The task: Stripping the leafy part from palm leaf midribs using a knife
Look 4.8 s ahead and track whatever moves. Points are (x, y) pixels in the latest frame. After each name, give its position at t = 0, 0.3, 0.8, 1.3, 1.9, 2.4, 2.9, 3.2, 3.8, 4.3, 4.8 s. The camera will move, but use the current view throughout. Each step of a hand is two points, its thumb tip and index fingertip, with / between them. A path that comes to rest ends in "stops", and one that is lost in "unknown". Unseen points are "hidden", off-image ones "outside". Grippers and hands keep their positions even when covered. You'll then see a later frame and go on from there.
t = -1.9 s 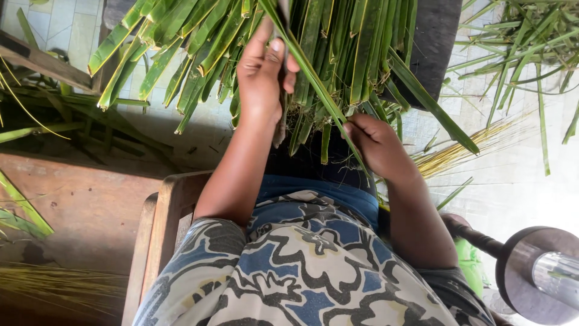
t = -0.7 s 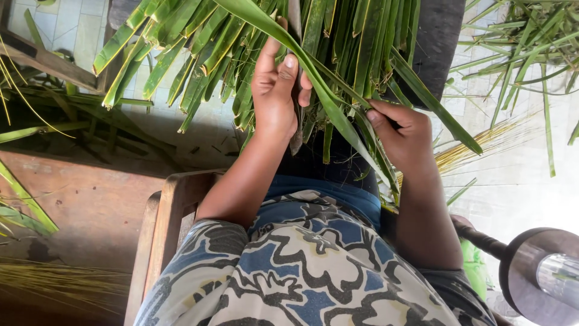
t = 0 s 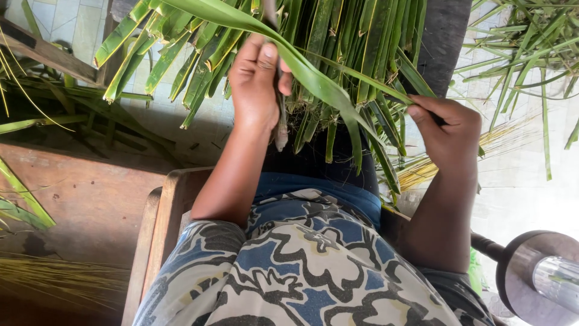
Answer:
worn metal knife: (278, 63) (263, 62) (339, 81) (319, 72) (268, 65) (307, 73) (304, 95) (294, 67) (364, 128) (338, 102) (350, 116)
palm leaf midrib: (366, 80) (373, 85) (365, 113) (380, 101) (420, 77) (429, 67) (383, 75) (385, 67) (361, 83) (348, 82) (353, 82)
green palm leaf strip: (294, 59) (282, 59) (333, 72) (330, 65) (319, 63) (354, 78) (398, 115) (421, 109) stops
left hand: (272, 46)/(283, 47) (251, 39)/(264, 46) (331, 85)/(340, 75) (316, 69)/(322, 91) (259, 45)/(270, 44) (312, 79)/(298, 99) (342, 120)/(319, 80) (293, 75)/(294, 34) (359, 135)/(377, 104) (335, 111)/(346, 73) (345, 126)/(360, 90)
right hand: (411, 109)/(415, 97) (420, 112)/(422, 100) (392, 121)/(373, 117) (405, 117)/(400, 109) (448, 112)/(445, 104) (441, 107)/(436, 97) (398, 109)/(387, 107) (395, 110)/(391, 105) (383, 119)/(380, 118) (373, 127)/(371, 118) (375, 127)/(371, 121)

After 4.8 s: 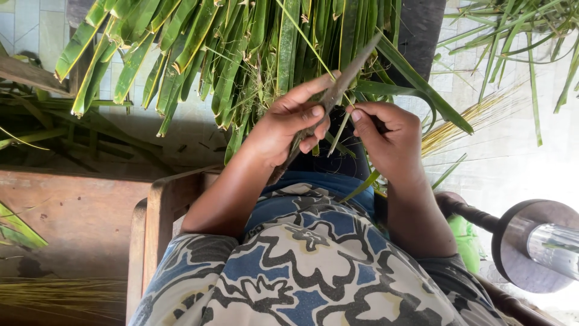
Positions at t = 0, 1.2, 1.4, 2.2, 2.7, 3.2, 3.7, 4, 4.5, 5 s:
worn metal knife: (327, 104) (346, 122) (347, 124) (314, 93) (333, 112) (311, 94) (333, 114) (316, 99) (330, 109) (304, 90)
palm leaf midrib: (326, 68) (335, 75) (337, 76) (328, 78) (332, 71) (324, 80) (330, 69) (323, 72) (330, 70) (321, 80)
left hand: (322, 115)/(334, 76) (343, 129)/(356, 94) (343, 130)/(358, 96) (311, 105)/(321, 63) (330, 118)/(344, 83) (307, 107)/(313, 69) (331, 117)/(342, 86) (313, 104)/(322, 72) (327, 114)/(338, 81) (304, 95)/(306, 57)
right hand: (354, 114)/(349, 107) (363, 104)/(357, 114) (364, 106)/(357, 120) (357, 118)/(346, 117) (357, 110)/(350, 108) (354, 119)/(346, 117) (356, 115)/(347, 114) (354, 118)/(346, 119) (357, 113)/(348, 114) (352, 119)/(346, 124)

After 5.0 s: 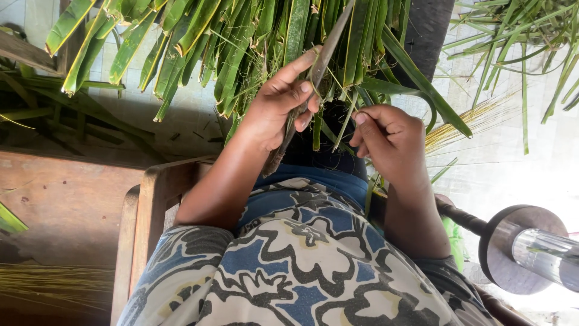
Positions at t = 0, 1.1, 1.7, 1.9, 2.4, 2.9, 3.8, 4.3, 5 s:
worn metal knife: (311, 83) (338, 117) (283, 83) (322, 106) (316, 94) (339, 122) (251, 74) (335, 113) (254, 73)
palm leaf midrib: (331, 74) (337, 76) (342, 73) (338, 71) (335, 80) (341, 70) (338, 67) (330, 64) (319, 72)
left hand: (311, 89)/(316, 50) (334, 124)/(352, 85) (283, 84)/(286, 38) (316, 119)/(335, 77) (314, 105)/(324, 58) (336, 128)/(354, 90) (252, 64)/(240, 15) (337, 117)/(352, 79) (256, 77)/(253, 24)
right hand: (360, 116)/(352, 121) (367, 106)/(358, 110) (366, 107)/(358, 106) (366, 107)/(357, 105) (358, 112)/(360, 109) (363, 106)/(361, 104) (365, 103)/(364, 107) (362, 100)/(361, 100) (363, 104)/(360, 104)

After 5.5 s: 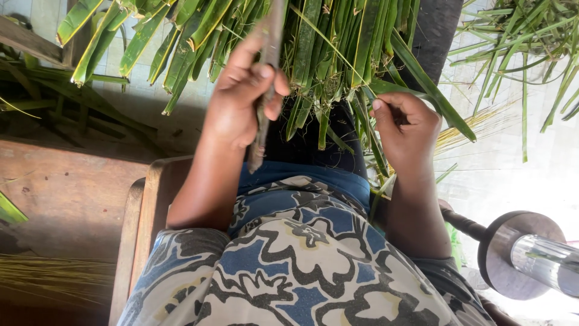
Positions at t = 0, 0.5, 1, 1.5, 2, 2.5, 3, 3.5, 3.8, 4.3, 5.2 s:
worn metal knife: (269, 72) (303, 82) (278, 75) (344, 116) (315, 91) (345, 114) (338, 116) (340, 118) (320, 94) (351, 122) (299, 83)
palm leaf midrib: (344, 60) (337, 66) (339, 70) (341, 71) (341, 76) (354, 73) (346, 70) (346, 75) (340, 77) (354, 74) (334, 73)
left hand: (270, 70)/(267, 20) (303, 87)/(308, 44) (278, 66)/(266, 22) (338, 119)/(355, 89) (313, 91)/(325, 57) (341, 118)/(357, 83) (336, 123)/(355, 82) (337, 123)/(356, 86) (318, 98)/(329, 56) (348, 128)/(366, 92) (298, 85)/(305, 44)
right hand: (376, 102)/(374, 101) (377, 102)/(375, 100) (376, 99)/(372, 100) (368, 99)/(368, 98) (366, 105)/(368, 104) (374, 101)/(373, 103) (372, 112)/(365, 111) (367, 112)/(361, 110) (363, 114)/(364, 105) (371, 104)/(364, 108) (361, 115)/(358, 101)

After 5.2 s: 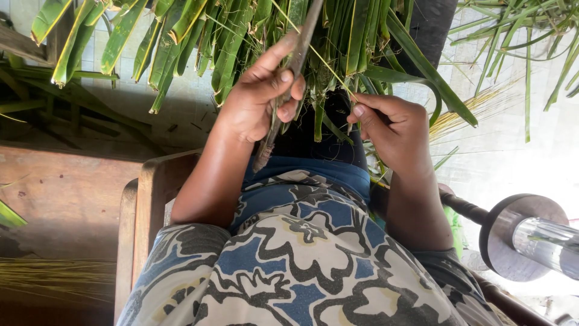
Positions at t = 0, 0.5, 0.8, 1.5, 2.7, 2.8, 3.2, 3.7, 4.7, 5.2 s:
worn metal knife: (291, 77) (343, 114) (320, 92) (338, 117) (276, 71) (270, 69) (256, 67) (324, 93) (307, 87) (296, 82)
palm leaf midrib: (327, 65) (341, 63) (334, 64) (330, 65) (328, 72) (331, 70) (350, 57) (380, 60) (338, 75) (341, 75)
left hand: (290, 80)/(296, 35) (340, 120)/(356, 83) (316, 97)/(330, 59) (333, 124)/(353, 87) (274, 75)/(279, 36) (269, 69)/(270, 32) (254, 53)/(248, 20) (325, 99)/(339, 68) (305, 96)/(319, 51) (293, 90)/(307, 45)
right hand: (357, 109)/(354, 94) (366, 99)/(360, 100) (360, 98)/(357, 91) (362, 102)/(353, 102) (370, 107)/(364, 106) (377, 106)/(371, 103) (399, 96)/(392, 94) (385, 89)/(383, 83) (366, 107)/(362, 103) (379, 109)/(376, 102)

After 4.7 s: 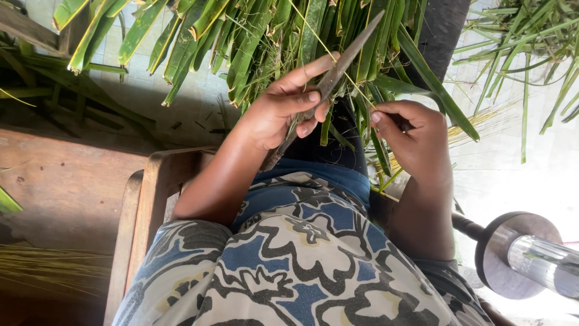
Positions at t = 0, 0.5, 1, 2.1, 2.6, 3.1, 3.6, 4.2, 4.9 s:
worn metal knife: (321, 91) (311, 85) (315, 83) (299, 73) (277, 69) (346, 114) (346, 110) (284, 69) (342, 104)
palm leaf midrib: (351, 81) (354, 82) (356, 84) (350, 81) (383, 67) (360, 70) (355, 68) (406, 69) (510, 131)
left hand: (319, 99)/(334, 58) (308, 93)/(324, 51) (314, 93)/(326, 50) (297, 80)/(304, 37) (279, 61)/(273, 21) (343, 116)/(358, 78) (342, 116)/(361, 80) (285, 66)/(287, 30) (341, 110)/(357, 89)
right hand: (376, 114)/(372, 110) (388, 117)/(385, 110) (385, 123)/(383, 119) (381, 118)/(376, 116) (406, 108)/(399, 102) (375, 106)/(370, 104) (378, 111)/(371, 109) (407, 93)/(402, 87) (534, 114)/(545, 107)

